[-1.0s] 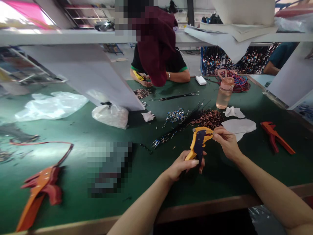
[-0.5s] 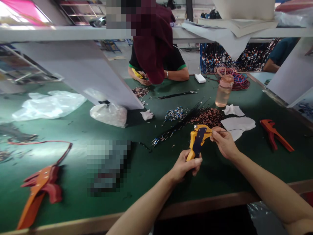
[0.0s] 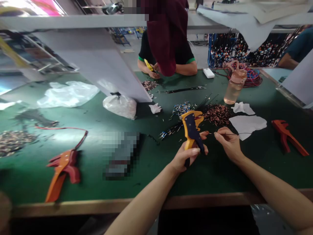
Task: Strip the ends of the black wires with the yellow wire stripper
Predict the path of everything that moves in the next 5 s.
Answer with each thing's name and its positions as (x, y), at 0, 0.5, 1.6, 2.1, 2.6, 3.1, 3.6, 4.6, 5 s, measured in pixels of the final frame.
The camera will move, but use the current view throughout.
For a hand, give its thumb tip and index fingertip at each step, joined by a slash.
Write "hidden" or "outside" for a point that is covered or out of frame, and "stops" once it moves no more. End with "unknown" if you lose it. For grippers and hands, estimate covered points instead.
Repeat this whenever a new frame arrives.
yellow and navy wire stripper: (192, 130) (190, 128) (201, 133) (199, 133) (199, 133) (195, 129) (181, 127) (179, 126) (185, 127)
thin black wire: (226, 134) hidden (220, 142) (222, 135) (222, 136) (229, 130) (216, 139) (234, 132) (222, 145)
left hand: (198, 151)/(205, 139) (194, 144)/(203, 135) (202, 153)/(209, 149) (203, 152)/(208, 148) (201, 153)/(207, 147) (200, 147)/(204, 140) (187, 138)/(194, 132) (189, 137)/(194, 130) (193, 142)/(201, 134)
right hand: (214, 133)/(215, 137) (216, 135)/(211, 153) (209, 138)/(211, 144) (213, 131)/(214, 137) (212, 135)/(212, 137) (221, 128)/(220, 133) (208, 136)/(203, 136) (223, 131)/(219, 137) (207, 145)/(204, 141)

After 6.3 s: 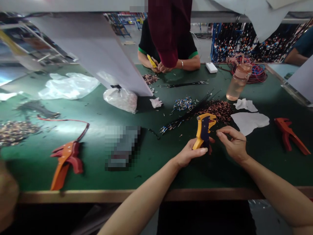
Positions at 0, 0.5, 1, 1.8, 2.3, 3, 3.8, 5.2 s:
yellow and navy wire stripper: (204, 131) (206, 133) (206, 134) (199, 129) (198, 129) (196, 126) (204, 134) (193, 126)
thin black wire: (232, 137) (230, 138) (230, 138) (230, 138) (224, 135) (228, 130) (238, 126) (236, 127)
left hand: (207, 151)/(214, 142) (206, 150)/(214, 146) (210, 152)/(211, 147) (207, 147)/(206, 145) (203, 149)/(210, 137) (201, 145)/(208, 135) (202, 154)/(212, 146) (200, 145)/(206, 135)
right hand: (217, 132)/(216, 136) (215, 134)/(214, 138) (215, 135)/(214, 138) (215, 134)/(214, 138) (211, 133)/(211, 137) (216, 129)/(216, 132) (223, 124)/(223, 127) (218, 126)/(220, 129)

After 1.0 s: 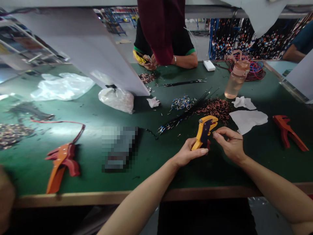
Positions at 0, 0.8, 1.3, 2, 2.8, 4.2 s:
yellow and navy wire stripper: (204, 133) (197, 128) (196, 128) (194, 125) (202, 133) (191, 125)
thin black wire: (228, 136) (229, 137) (223, 134) (227, 128) (237, 125) (235, 125)
left hand: (208, 151)/(209, 146) (205, 146)/(205, 144) (201, 148)/(208, 136) (199, 144)/(206, 134) (201, 154)/(210, 145) (198, 144)/(204, 134)
right hand: (213, 134)/(212, 137) (213, 133)/(213, 137) (209, 132)/(210, 135) (214, 127)/(214, 130) (221, 123)/(221, 126) (217, 125)/(218, 127)

